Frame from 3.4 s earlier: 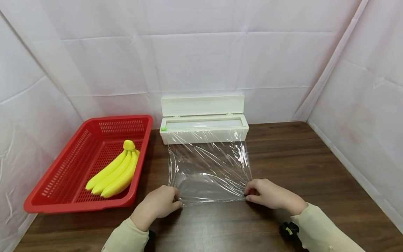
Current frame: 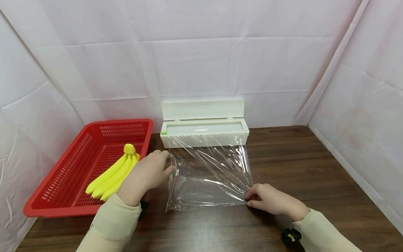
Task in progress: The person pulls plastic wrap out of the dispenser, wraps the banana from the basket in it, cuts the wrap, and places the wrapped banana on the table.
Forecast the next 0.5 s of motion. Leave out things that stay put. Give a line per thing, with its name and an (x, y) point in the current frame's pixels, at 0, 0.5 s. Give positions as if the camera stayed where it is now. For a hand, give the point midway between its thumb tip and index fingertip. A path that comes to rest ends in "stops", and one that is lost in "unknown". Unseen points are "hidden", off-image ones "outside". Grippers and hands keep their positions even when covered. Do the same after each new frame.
left hand: (174, 163) (165, 153)

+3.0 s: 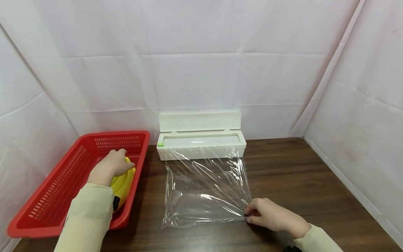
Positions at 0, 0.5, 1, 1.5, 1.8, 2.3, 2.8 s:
left hand: (135, 159) (135, 160) (135, 164) (134, 163) (132, 162) (130, 162) (127, 157)

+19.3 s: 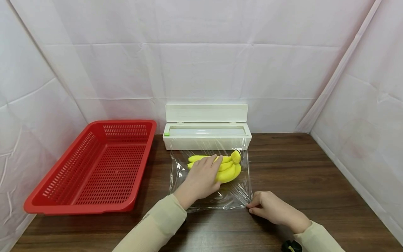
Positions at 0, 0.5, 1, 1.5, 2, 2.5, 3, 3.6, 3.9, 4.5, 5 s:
left hand: (222, 167) (219, 169) (215, 172) (211, 174) (207, 176) (202, 179) (197, 180) (191, 187) (187, 198) (179, 204) (177, 206)

